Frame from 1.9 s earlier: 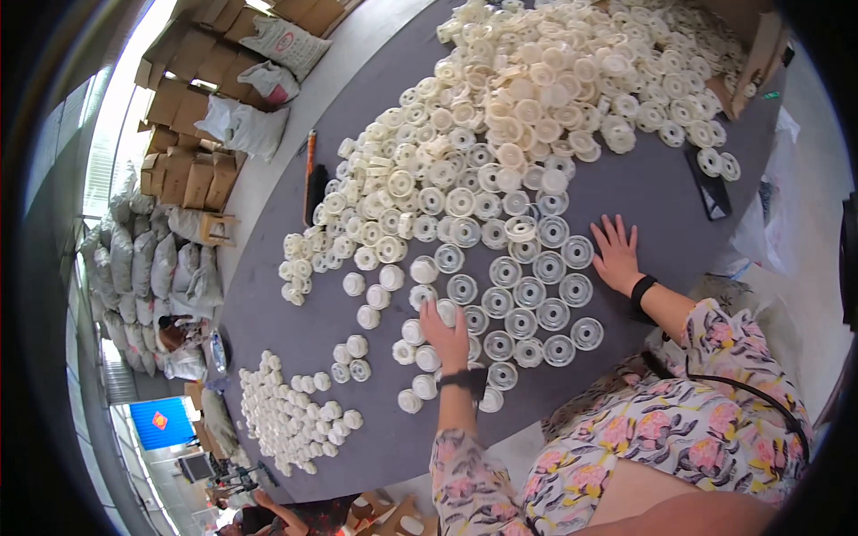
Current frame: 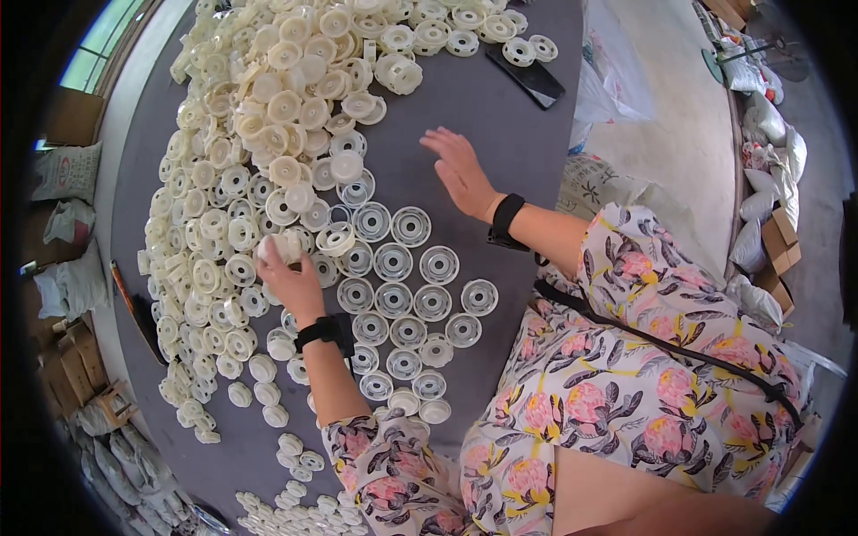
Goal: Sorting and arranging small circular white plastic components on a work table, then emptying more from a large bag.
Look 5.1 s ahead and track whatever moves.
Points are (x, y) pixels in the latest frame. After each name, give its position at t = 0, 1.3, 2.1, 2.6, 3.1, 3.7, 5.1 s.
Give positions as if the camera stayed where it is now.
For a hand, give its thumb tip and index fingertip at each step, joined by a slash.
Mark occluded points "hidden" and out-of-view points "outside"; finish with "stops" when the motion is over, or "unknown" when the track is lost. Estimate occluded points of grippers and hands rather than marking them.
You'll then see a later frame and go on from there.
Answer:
white round plastic cap: (280, 248) (404, 315) (390, 301) stops
cream plastic wheel: (282, 206) (282, 206) (274, 247) (296, 280) (412, 309) (428, 289) (448, 238)
left hand: (301, 251)/(271, 235) (420, 314)/(390, 304) (303, 253)/(274, 245) (318, 276)/(279, 272) (425, 322)/(397, 307) (329, 317)/(312, 317) (329, 220)/(314, 216)
right hand: (439, 168)/(428, 143) (454, 296)/(449, 284) (498, 288)/(469, 241) (499, 287)/(471, 238) (417, 324)/(398, 291) (433, 309)/(416, 270) (453, 225)/(429, 224)

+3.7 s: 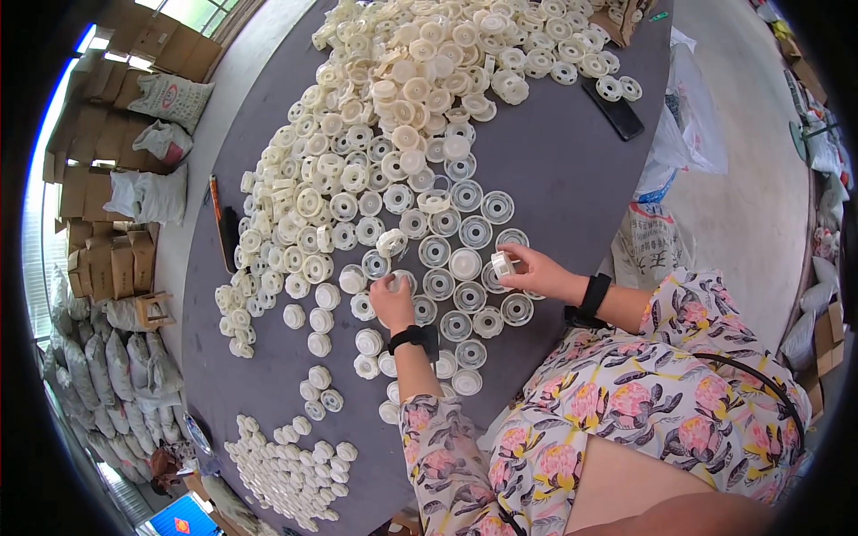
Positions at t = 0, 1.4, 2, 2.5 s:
cream plastic wheel: (503, 265) (530, 223) (535, 229) (538, 241)
small white plastic disc: (394, 166) (414, 167) (353, 256) (361, 267)
left hand: (404, 278)/(388, 274) (433, 188)/(421, 182) (367, 252)/(346, 248) (374, 265)/(358, 264)
right hand: (502, 280)/(497, 247) (537, 209)/(517, 209) (535, 207)/(515, 219) (537, 221)/(518, 231)

